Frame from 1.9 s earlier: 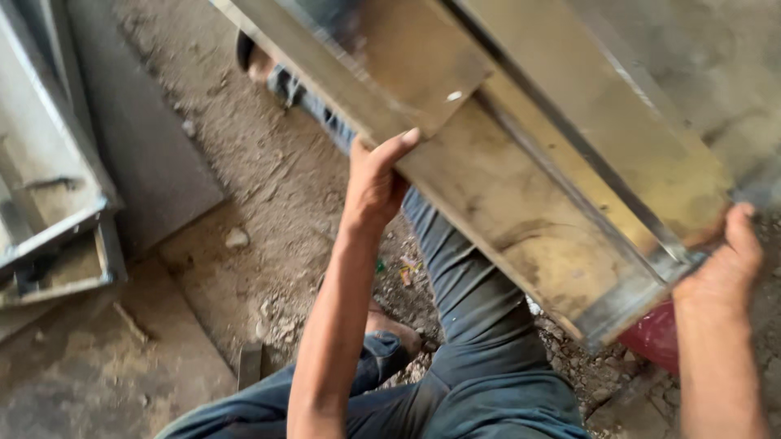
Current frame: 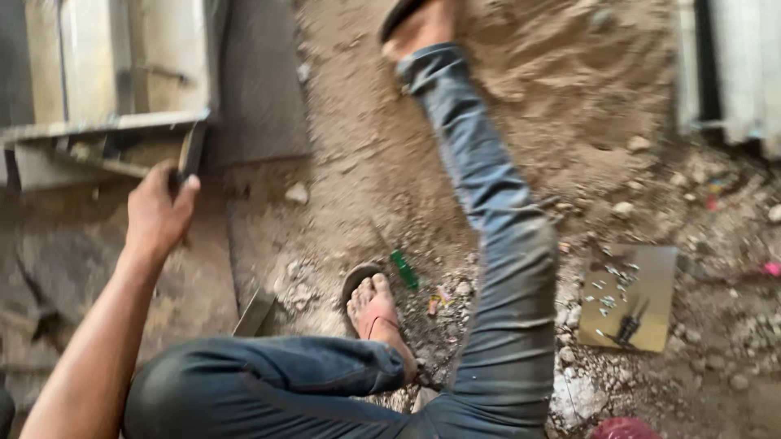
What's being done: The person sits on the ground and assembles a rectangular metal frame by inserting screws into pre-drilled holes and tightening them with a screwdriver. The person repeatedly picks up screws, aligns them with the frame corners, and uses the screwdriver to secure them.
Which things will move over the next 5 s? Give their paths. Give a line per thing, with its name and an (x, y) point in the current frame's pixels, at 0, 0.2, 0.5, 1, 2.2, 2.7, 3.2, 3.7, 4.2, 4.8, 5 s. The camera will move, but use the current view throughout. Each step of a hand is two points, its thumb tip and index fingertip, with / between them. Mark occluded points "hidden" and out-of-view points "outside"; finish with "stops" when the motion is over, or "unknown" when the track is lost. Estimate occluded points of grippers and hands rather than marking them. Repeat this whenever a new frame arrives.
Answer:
steel door panel with lock and keys: (110, 61) (110, 61) (109, 71) (194, 137) (240, 201) stops
small metal bracket: (165, 74) (165, 74) (165, 74) (293, 139) (346, 257) (361, 255) (337, 226) (344, 222) (349, 231) (342, 226) (343, 228)
T-handle tap wrench: (630, 324) (630, 324) (630, 324) (630, 324) (621, 337) (657, 353) (392, 276) (382, 275) (377, 269) stops
left hand: (197, 173)/(175, 155) (172, 146)/(134, 116) (183, 130)/(153, 117) (311, 191)/(293, 201) (312, 244)/(328, 239) (360, 275)/(372, 228) (350, 239)/(360, 213) (349, 239)/(358, 217) (348, 251)/(359, 219) (340, 238)/(348, 213) (341, 241)/(345, 223)

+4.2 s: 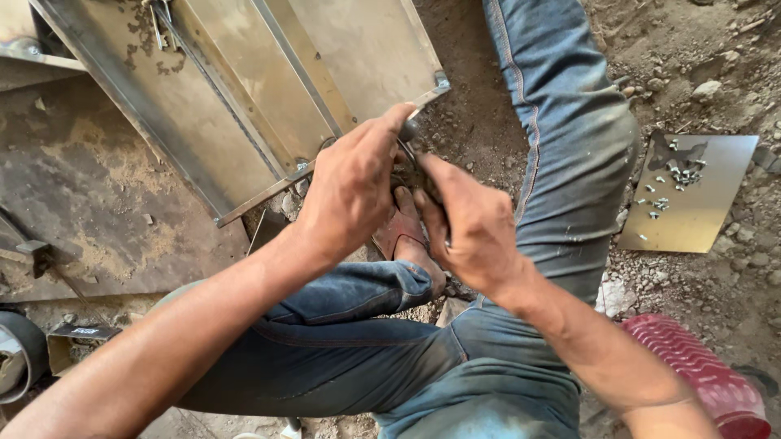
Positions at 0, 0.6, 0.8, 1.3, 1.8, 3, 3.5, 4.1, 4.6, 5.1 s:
small metal bracket: (406, 119) (390, 115) (387, 120) (423, 137) (416, 144) (385, 142) (419, 166) hidden hidden hidden
T-handle tap wrench: (423, 174) (429, 175) (432, 175) (427, 209) (429, 203) (425, 195) (434, 233) (400, 181) (432, 238) (435, 234)
left hand: (389, 151)/(406, 106) (375, 135)/(384, 100) (374, 140)/(377, 116) (402, 185)/(406, 135) (409, 151)/(388, 153) (390, 138)/(374, 155) (424, 171)/(400, 178) (379, 133)/(359, 152) (418, 185)/(392, 197) (419, 179)/(399, 191)
right hand: (422, 189)/(422, 155) (474, 146)/(429, 141) (458, 201)/(465, 141) (431, 211)/(414, 218) (443, 203)/(418, 210) (456, 181)/(428, 179) (423, 245)/(419, 229) (439, 205)/(426, 165) (423, 251)/(428, 225) (445, 243)/(436, 216)

